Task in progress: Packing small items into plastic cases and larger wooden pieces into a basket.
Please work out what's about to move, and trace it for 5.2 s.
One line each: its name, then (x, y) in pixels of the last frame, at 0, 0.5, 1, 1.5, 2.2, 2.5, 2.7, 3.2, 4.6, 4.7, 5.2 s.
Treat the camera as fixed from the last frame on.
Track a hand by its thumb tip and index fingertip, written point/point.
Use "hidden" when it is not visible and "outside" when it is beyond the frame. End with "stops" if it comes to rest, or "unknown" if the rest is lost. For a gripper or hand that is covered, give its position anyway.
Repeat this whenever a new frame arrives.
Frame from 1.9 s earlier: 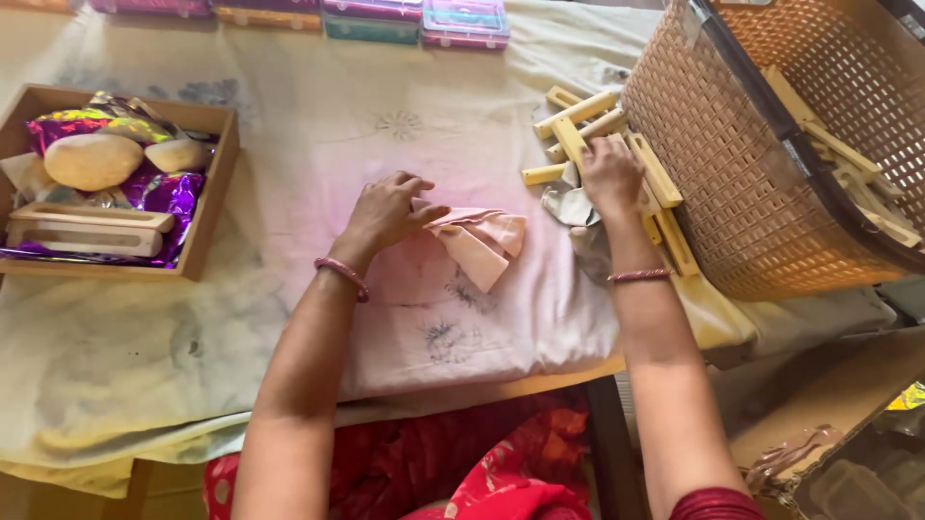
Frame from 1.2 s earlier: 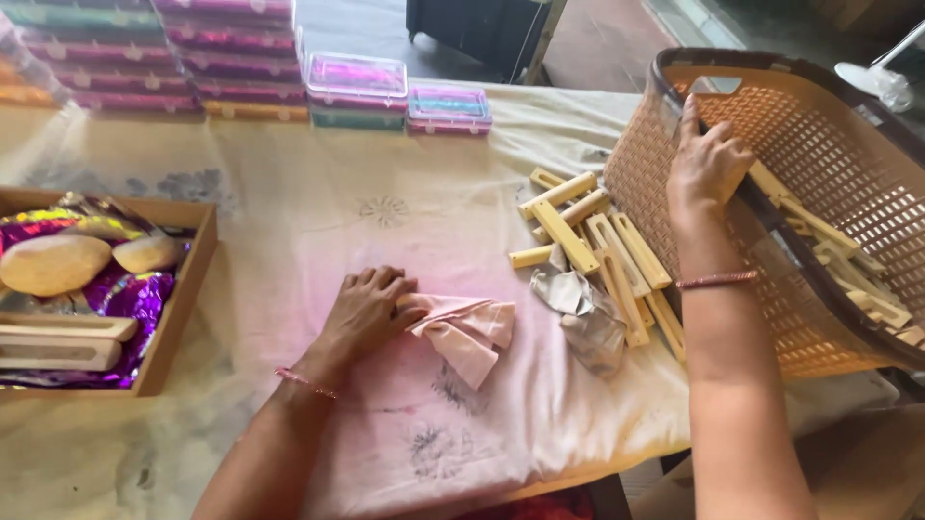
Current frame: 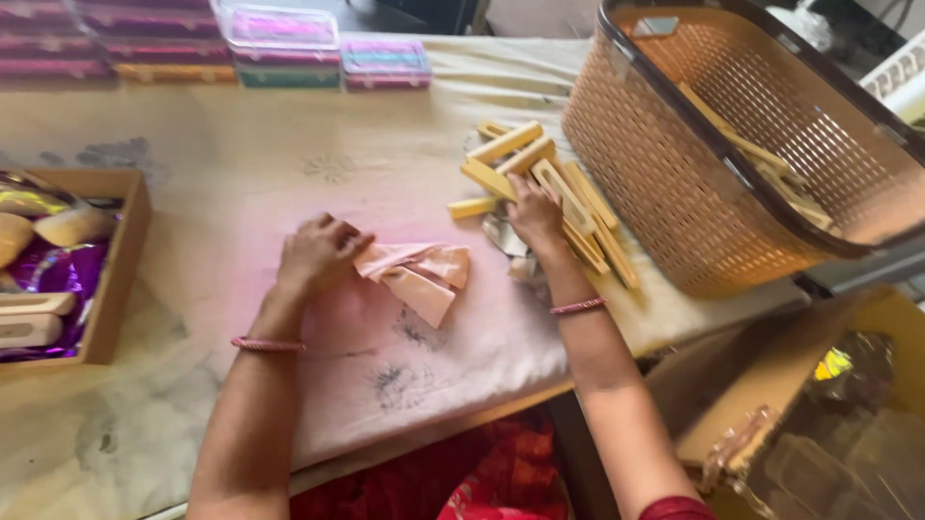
pink cloth: (419, 274) (405, 286) (376, 199) (366, 223) (309, 231) (346, 220) (337, 236) (329, 251) (361, 204) (353, 201) (508, 156)
slotted wooden piece: (496, 183) (365, 233) (357, 229) (347, 246) (306, 169) (319, 205) (317, 220) (320, 201) (323, 216) (318, 215) (332, 203)
left hand: (369, 239)/(355, 236) (361, 245)/(327, 194) (346, 246)/(326, 211) (350, 257)/(321, 192) (287, 192)/(305, 179) (301, 204)/(319, 211) (305, 210)/(322, 214) (307, 204)/(319, 200) (317, 228)/(291, 194) (312, 229)/(292, 201) (317, 224)/(298, 204)
right hand: (507, 200)/(516, 170) (385, 253)/(380, 224) (388, 215)/(385, 196) (349, 221)/(355, 187) (288, 207)/(297, 196) (332, 198)/(336, 190) (326, 212)/(328, 199) (318, 216)/(318, 199) (354, 212)/(348, 188) (353, 213)/(354, 187) (514, 151)/(510, 149)

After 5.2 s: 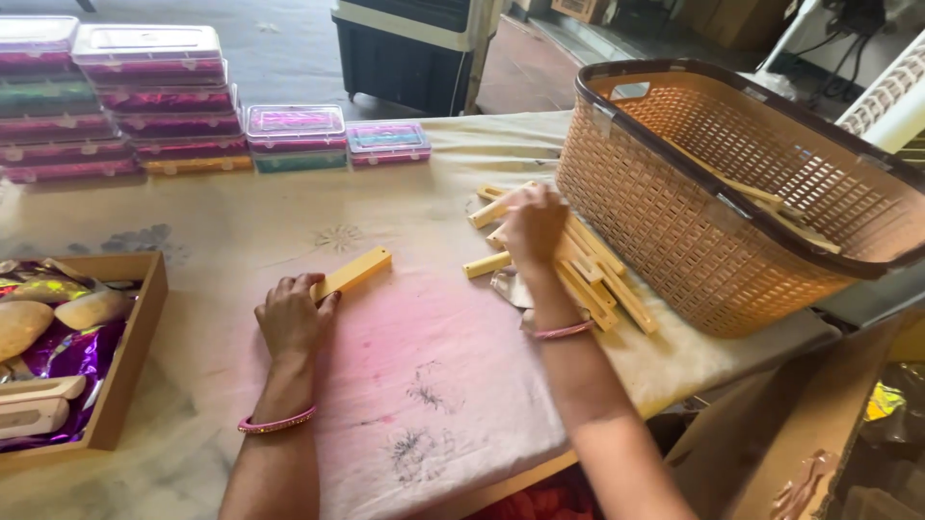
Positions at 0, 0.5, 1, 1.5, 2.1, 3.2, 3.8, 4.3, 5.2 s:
pink cloth: (515, 214) (576, 264) (474, 226) (362, 285) (359, 268) (462, 253) (388, 248) (459, 261) (360, 260)
slotted wooden piece: (351, 273) (355, 272) (373, 291) (342, 302) (341, 294) (372, 296) (373, 293) (486, 236) (447, 262)
slotted wooden piece: (588, 295) (584, 290) (462, 230) (336, 286) (333, 275) (341, 276) (342, 276) (347, 275) (323, 275)
slotted wooden piece: (490, 264) (490, 264) (490, 264) (490, 264) (490, 264) (490, 264) (490, 264) (490, 264) (408, 281)
left hand: (337, 294)/(319, 277) (341, 293)/(324, 274) (360, 309)/(332, 264) (324, 293)/(323, 287) (331, 292)/(325, 284) (323, 298)/(306, 292) (358, 318)/(345, 303) (336, 299)/(328, 286) (306, 291)/(304, 280)
right hand: (520, 209)/(517, 207) (566, 255)/(574, 238) (445, 230)/(447, 221) (357, 287)/(353, 268) (352, 274)/(356, 246) (445, 240)/(441, 225) (393, 285)/(379, 254) (469, 220)/(491, 218) (367, 290)/(371, 271)

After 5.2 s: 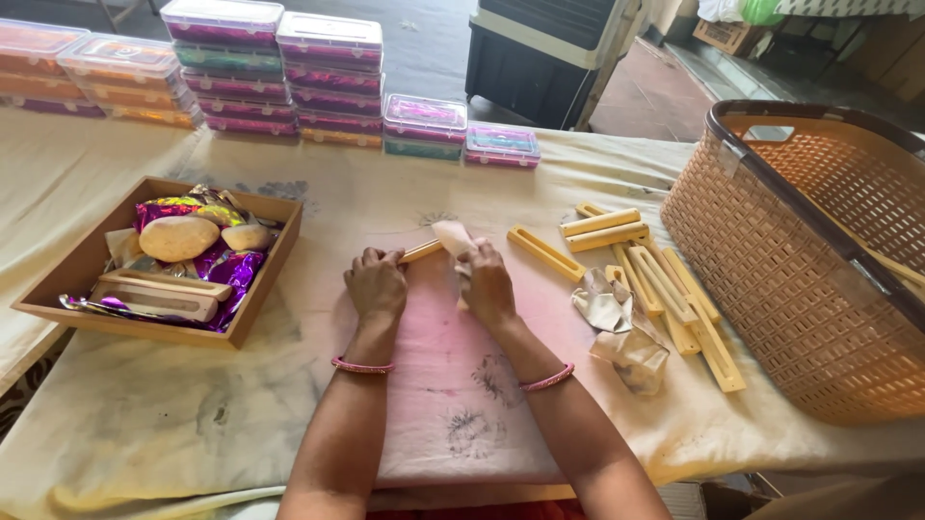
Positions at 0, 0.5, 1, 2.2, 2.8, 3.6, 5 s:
pink cloth: (455, 246) (478, 274) (430, 239) (457, 216) (446, 240) (430, 243) (475, 188)
slotted wooden piece: (421, 251) (425, 251) (442, 255) (425, 266) (434, 267) (444, 266) (433, 271)
slotted wooden piece: (499, 271) (458, 269) (435, 298) (437, 275) (433, 284) (429, 300) (437, 256)
left hand: (403, 262)/(402, 252) (413, 271)/(411, 256) (433, 290)/(430, 271) (433, 289)/(410, 269) (436, 285)/(422, 269) (418, 283)/(421, 264) (436, 261)/(438, 262)
right hand: (455, 274)/(463, 257) (471, 261)/(481, 257) (428, 274)/(430, 242) (463, 256)/(455, 241) (447, 271)/(441, 252) (434, 278)/(428, 261) (487, 245)/(482, 217)

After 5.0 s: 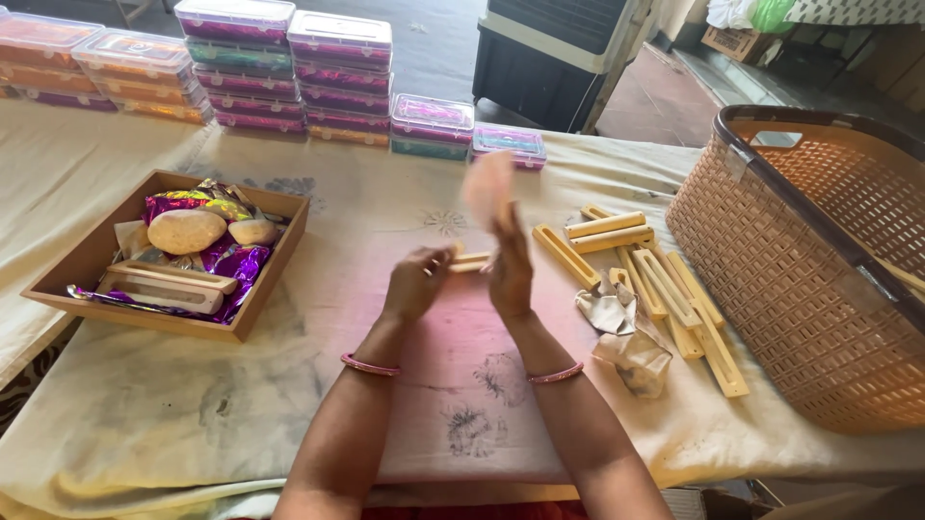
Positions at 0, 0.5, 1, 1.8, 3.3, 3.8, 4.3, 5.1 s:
pink cloth: (488, 188) (477, 251) (464, 258) (506, 260) (486, 256) (488, 271) (444, 253) (478, 297)
slotted wooden piece: (471, 263) (471, 263) (471, 263) (471, 263) (471, 263) (465, 256) (448, 276) (445, 260)
slotted wooden piece: (449, 256) (456, 305) (444, 252) (468, 288) (433, 293) (442, 340) stops
left hand: (447, 261)/(449, 261) (460, 262)/(480, 273) (435, 223)/(442, 214) (479, 281)/(471, 250) (440, 268)/(447, 247) (448, 260)/(445, 270) (438, 250)/(457, 247) (436, 249)/(442, 241)
right hand: (499, 245)/(495, 218) (476, 253)/(472, 246) (459, 265)/(464, 252) (502, 235)/(523, 236) (482, 265)/(481, 264) (470, 269)/(477, 252) (444, 282)/(441, 261) (470, 269)/(470, 264)

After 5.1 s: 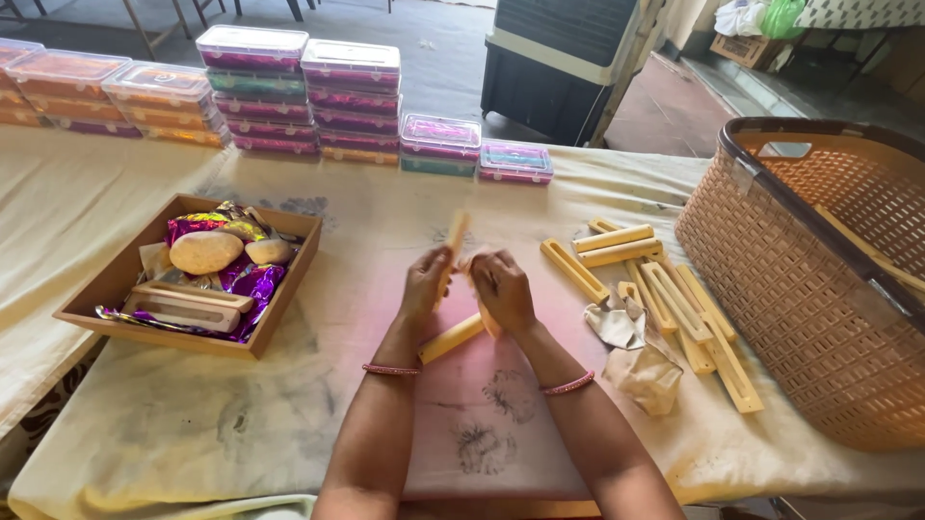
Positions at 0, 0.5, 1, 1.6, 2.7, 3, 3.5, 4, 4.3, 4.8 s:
pink cloth: (483, 296) (478, 315) (497, 320) (670, 312) (433, 268) (476, 252) (445, 279) (489, 256) (492, 274) (499, 287)
slotted wooden piece: (449, 254) (409, 251) (410, 253) (421, 252) (392, 264) (443, 319) (416, 255) (454, 274) stops
slotted wooden piece: (452, 338) (445, 311) (466, 290) (597, 276) stops
slotted wooden piece: (676, 300) (676, 300) (676, 300) (676, 294) (422, 292) (462, 317) hidden hidden hidden hidden
left hand: (443, 252)/(449, 245) (396, 242)/(412, 232) (393, 245)/(412, 242) (428, 245)/(439, 255) (416, 254)/(426, 245) (467, 275)/(481, 270) (453, 267)/(465, 249) (473, 272)/(458, 238) (448, 286)/(442, 271) (440, 284)/(434, 236)
right hand: (475, 269)/(475, 265) (449, 318)/(453, 291) (469, 313)/(476, 286) (674, 271)/(680, 275) (435, 278)/(438, 244) (480, 249)/(496, 218) (390, 321)/(384, 273) (510, 240)/(499, 234) (442, 264)/(441, 254) (445, 273)/(450, 273)

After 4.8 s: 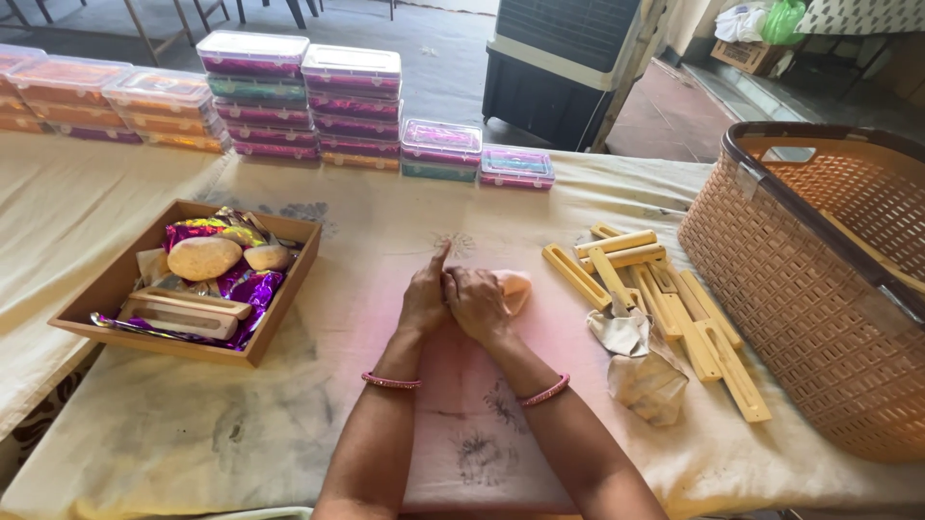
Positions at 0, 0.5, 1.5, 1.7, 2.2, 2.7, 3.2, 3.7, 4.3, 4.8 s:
pink cloth: (509, 289) (503, 291) (497, 264) (499, 254) (484, 280) (463, 265) (472, 273) (469, 282) (457, 274) (496, 278)
slotted wooden piece: (468, 281) (466, 284) (454, 278) (454, 262) (446, 263) (464, 262) (481, 261) (483, 266) (478, 259) (464, 271)
slotted wooden piece: hidden hidden hidden hidden (443, 295) (471, 285) (498, 275) (498, 277) (489, 276) (469, 290)
left hand: (450, 286)/(443, 238) (467, 301)/(429, 234) (447, 267)/(431, 274) (458, 280)/(439, 267) (430, 260)/(424, 274) (452, 283)/(447, 270) (456, 304)/(448, 261) (454, 312)/(429, 242) (449, 289)/(436, 257) (453, 294)/(439, 265)
right hand: (455, 275)/(460, 275) (500, 262)/(511, 253) (468, 267)/(474, 257) (471, 267)/(476, 251) (460, 285)/(456, 273) (461, 279)/(465, 265) (452, 287)/(452, 274) (451, 289)/(445, 281) (453, 283)/(451, 268) (492, 276)/(494, 254)

